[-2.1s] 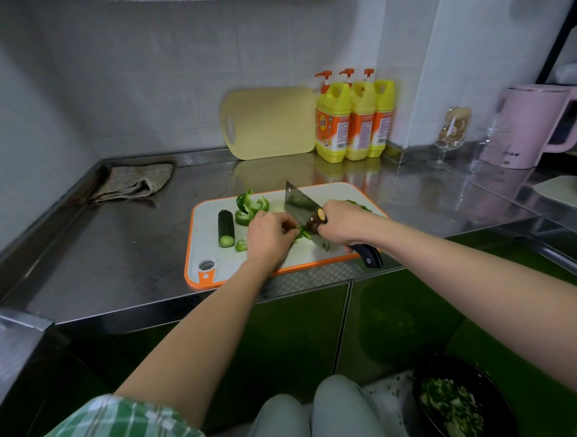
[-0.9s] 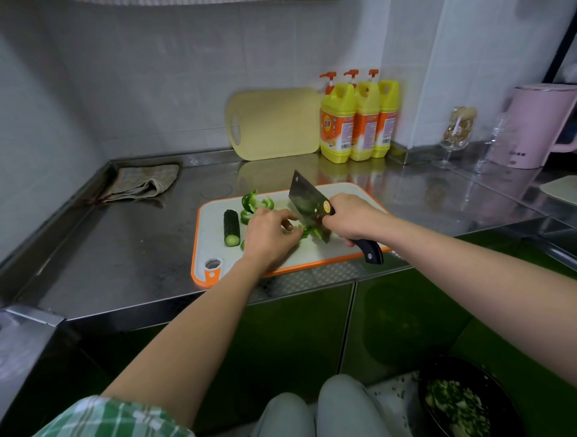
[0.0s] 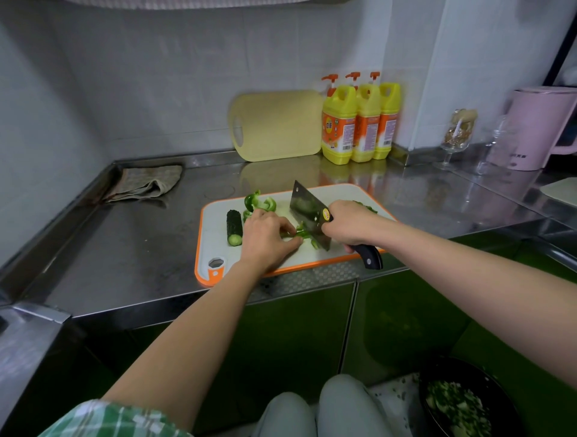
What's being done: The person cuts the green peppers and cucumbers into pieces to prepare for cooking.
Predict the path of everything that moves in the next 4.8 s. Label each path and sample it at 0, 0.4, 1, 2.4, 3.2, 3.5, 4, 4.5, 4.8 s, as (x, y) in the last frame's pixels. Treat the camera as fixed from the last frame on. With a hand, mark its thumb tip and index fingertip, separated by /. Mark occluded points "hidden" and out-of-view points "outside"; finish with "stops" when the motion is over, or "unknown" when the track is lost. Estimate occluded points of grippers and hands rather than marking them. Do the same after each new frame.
cleaver with black handle: (316, 216) (308, 216) (308, 216) (308, 216) (308, 214) (303, 215) (333, 193) (331, 206) (313, 227)
bunch of green pepper strips: (303, 233) (302, 232) (302, 233) (299, 236) hidden hidden (317, 227) (317, 227) hidden
left hand: (303, 234)/(293, 230) (304, 235)/(294, 229) (303, 234)/(294, 231) (295, 229)/(293, 230) (299, 229)/(293, 231) (297, 228)/(295, 229) (322, 236)/(310, 235) (293, 220)/(294, 210) (286, 231)/(285, 226)
right hand: (332, 225)/(333, 232) (322, 227)/(324, 230) (321, 229)/(326, 233) (324, 227)/(327, 232) (323, 224)/(327, 229) (320, 225)/(323, 230) (345, 207)/(346, 209) (343, 219)/(346, 221) (326, 239)/(328, 244)

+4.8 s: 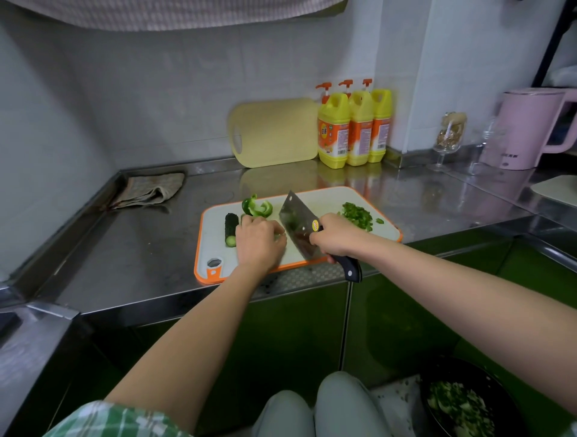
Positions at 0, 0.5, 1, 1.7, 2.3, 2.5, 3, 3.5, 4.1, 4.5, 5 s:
cleaver with black handle: (305, 227) (302, 224) (296, 227) (330, 217) (302, 204) (297, 222) (279, 225) (278, 224) (272, 216) (310, 193) (333, 198)
bunch of green pepper strips: hidden hidden hidden hidden hidden (298, 216) hidden hidden (301, 229) hidden hidden
left hand: (280, 232)/(280, 228) (270, 230)/(273, 221) (258, 227)/(259, 222) (272, 227)/(276, 220) (292, 192)/(301, 214) (283, 210)/(289, 221) (264, 212)/(273, 221) (264, 207)/(270, 221) (257, 202)/(257, 215) (291, 193)/(302, 200) (287, 213)/(286, 212)
right hand: (317, 238)/(319, 243) (318, 233)/(321, 237) (309, 237)/(312, 242) (346, 226)/(346, 229) (303, 216)/(310, 221) (295, 228)/(303, 231) (281, 218)/(284, 217) (289, 213)/(291, 202) (305, 197)/(306, 193) (323, 207)/(322, 210) (339, 204)/(340, 207)

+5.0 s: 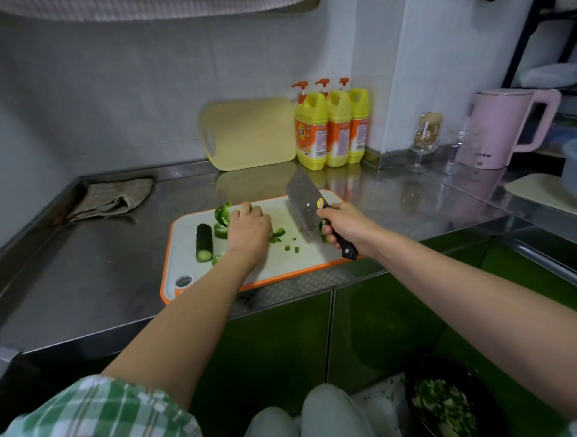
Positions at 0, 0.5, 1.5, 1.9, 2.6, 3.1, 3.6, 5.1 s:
cleaver with black handle: (312, 205) (287, 236) (312, 215) (309, 219) (305, 215) (294, 221) (296, 227) (298, 225)
curved dark green pepper strip: hidden (257, 202) (292, 241) (290, 241) (291, 242) (289, 242) stops
left hand: (264, 222)/(264, 220) (250, 206)/(246, 207) (282, 236)/(282, 237) (285, 242)/(284, 240) (286, 237)/(282, 240) (287, 237)/(286, 237) (284, 240)/(279, 239) (281, 240)/(277, 244)
right hand: (319, 212)/(319, 216) (301, 242)/(303, 249) (328, 223)/(329, 225) (326, 224)/(329, 225) (319, 226)/(319, 230) (310, 228)/(310, 233) (311, 235)/(316, 237) (317, 233)/(315, 235)

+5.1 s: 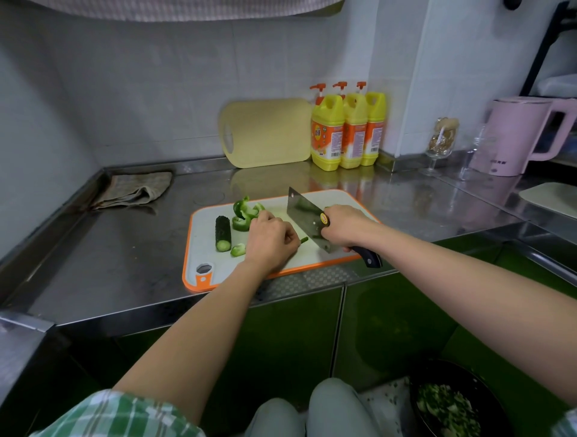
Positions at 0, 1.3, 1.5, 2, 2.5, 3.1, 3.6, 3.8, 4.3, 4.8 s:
cleaver with black handle: (315, 221) (309, 218) (310, 216) (309, 217) (307, 216) (306, 217) (340, 220) (316, 220) (323, 221) (336, 221)
pale green pepper piece: hidden hidden hidden hidden hidden hidden hidden hidden (268, 233) (297, 243)
left hand: (297, 234)/(292, 238) (299, 236)/(294, 239) (295, 236)/(292, 239) (294, 236)/(290, 240) (292, 235)/(289, 240) (290, 235)/(288, 239) (266, 240)/(263, 222) (264, 236)/(259, 220) (261, 226)/(261, 224) (288, 240)/(289, 225)
right hand: (332, 229)/(330, 231) (322, 226)/(322, 227) (326, 225)/(324, 227) (323, 227)/(323, 228) (320, 227)/(320, 228) (320, 227)/(319, 230) (351, 227)/(348, 227) (328, 233)/(331, 232) (336, 234)/(338, 233) (346, 231)/(345, 232)

